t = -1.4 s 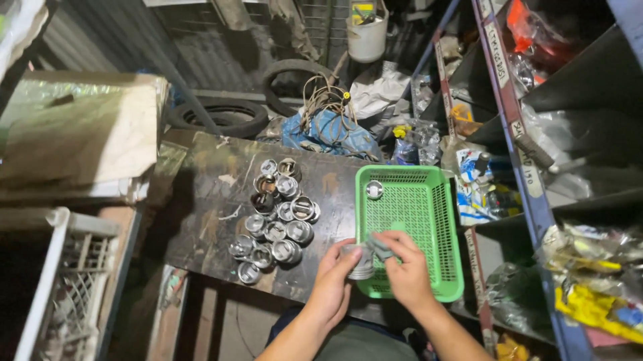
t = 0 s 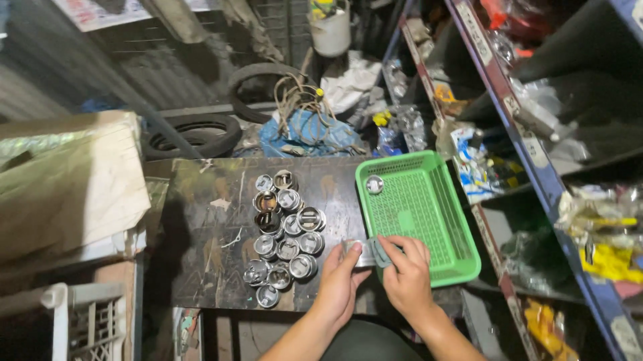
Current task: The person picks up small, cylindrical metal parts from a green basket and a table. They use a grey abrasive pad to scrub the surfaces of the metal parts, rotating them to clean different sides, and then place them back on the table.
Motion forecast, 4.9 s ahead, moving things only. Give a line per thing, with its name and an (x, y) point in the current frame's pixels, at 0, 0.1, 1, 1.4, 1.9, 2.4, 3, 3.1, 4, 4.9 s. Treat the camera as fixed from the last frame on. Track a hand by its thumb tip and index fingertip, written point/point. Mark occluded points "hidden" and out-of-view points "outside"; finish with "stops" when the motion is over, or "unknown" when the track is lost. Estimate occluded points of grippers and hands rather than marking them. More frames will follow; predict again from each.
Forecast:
silver metal piston: (360, 253) (362, 258) (374, 272) (358, 273) (339, 257) (347, 257) (374, 262) (376, 265) (357, 254) (350, 246)
grey abrasive pad: (381, 253) (384, 256) (388, 295) (386, 283) (361, 270) (368, 259) (397, 268) (399, 269) (384, 275) (370, 261)
left hand: (355, 249)/(362, 242) (357, 253)/(360, 244) (361, 278)/(365, 266) (348, 260)/(359, 255) (330, 239)/(345, 243) (347, 248)/(354, 243) (377, 259)/(378, 247) (376, 261)/(372, 251) (343, 250)/(349, 242) (331, 233)/(350, 231)
right hand: (391, 266)/(378, 238) (396, 267)/(382, 243) (407, 304)/(381, 287) (403, 293)/(382, 268) (374, 284)/(357, 258) (382, 275)/(365, 246) (410, 279)/(390, 258) (412, 278)/(392, 261) (388, 279)/(379, 263) (380, 273)/(364, 249)

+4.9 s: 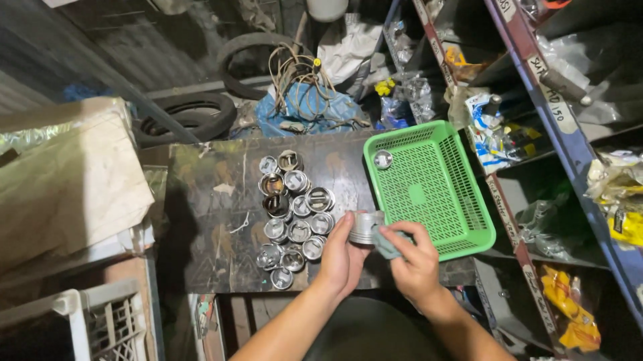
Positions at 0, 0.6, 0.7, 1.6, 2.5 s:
silver metal piston: (366, 228) (401, 244) (408, 248) (383, 249) (383, 241)
grey abrasive pad: (388, 242) (429, 245) (437, 239) (416, 256) (402, 235)
left hand: (346, 216)/(365, 212) (391, 250)/(397, 226) (402, 264)/(404, 236) (365, 233)/(381, 222) (368, 222)/(381, 213)
right hand: (397, 253)/(382, 230) (431, 248)/(419, 234) (451, 248)/(430, 230) (421, 259)/(402, 243) (405, 249)/(390, 231)

